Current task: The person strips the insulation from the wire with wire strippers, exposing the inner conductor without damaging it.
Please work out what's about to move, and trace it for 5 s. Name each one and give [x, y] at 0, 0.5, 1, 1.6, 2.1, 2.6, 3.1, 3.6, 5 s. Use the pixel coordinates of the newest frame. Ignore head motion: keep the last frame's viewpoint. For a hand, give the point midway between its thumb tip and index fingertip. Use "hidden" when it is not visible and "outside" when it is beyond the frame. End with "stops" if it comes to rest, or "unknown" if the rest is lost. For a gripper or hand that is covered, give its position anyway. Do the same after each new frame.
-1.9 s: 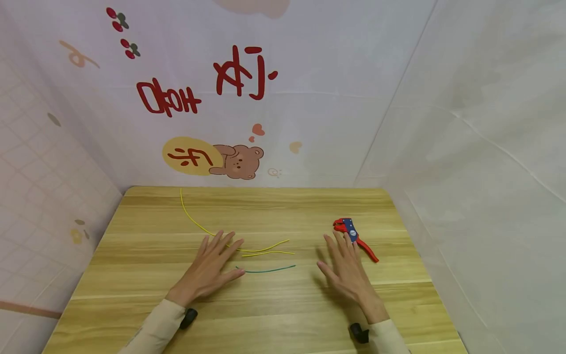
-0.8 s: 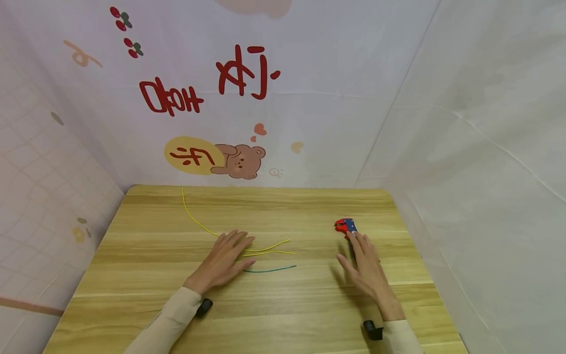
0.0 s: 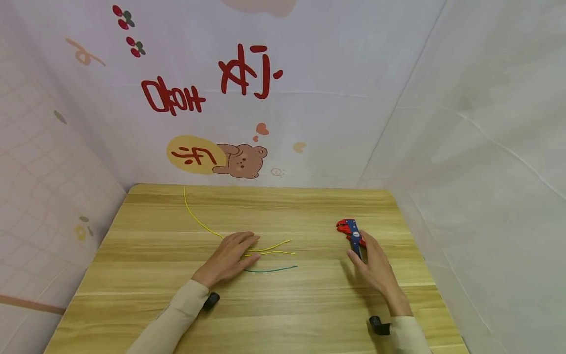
right hand: [356, 243] [359, 242] [360, 243] [356, 245] [356, 246] [356, 248] [358, 250] stops

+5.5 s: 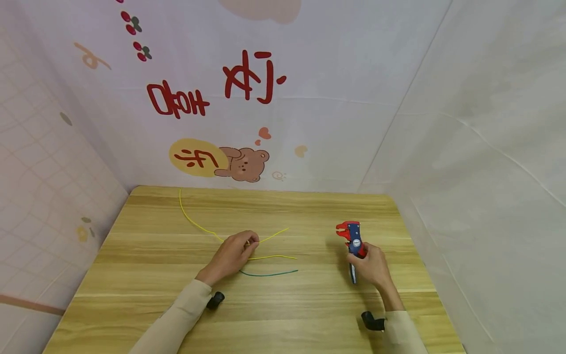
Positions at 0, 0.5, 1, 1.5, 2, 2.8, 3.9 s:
red and blue wire stripper: [356, 245] [350, 244] [342, 241] [336, 241] [334, 241] [328, 246] [322, 252]
right hand: [352, 255] [340, 253] [334, 248] [329, 246] [324, 250] [319, 257] [314, 265]

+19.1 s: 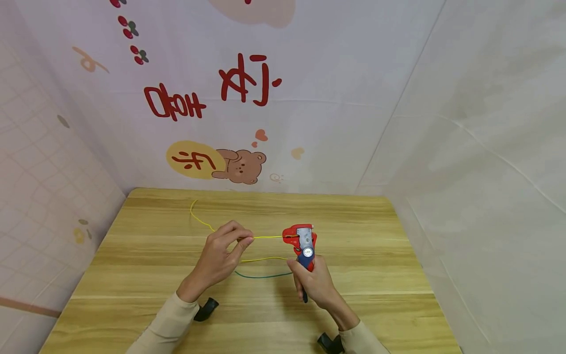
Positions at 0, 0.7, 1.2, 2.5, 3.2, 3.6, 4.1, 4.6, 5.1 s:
red and blue wire stripper: [307, 252] [307, 252] [308, 252] [329, 248] [331, 251] [336, 252] [339, 254] stops
long yellow wire: [226, 235] [226, 236] [226, 236] [212, 234] [209, 235] [212, 236] stops
right hand: [291, 275] [291, 274] [291, 274] [311, 264] [312, 263] [316, 264] [320, 265] stops

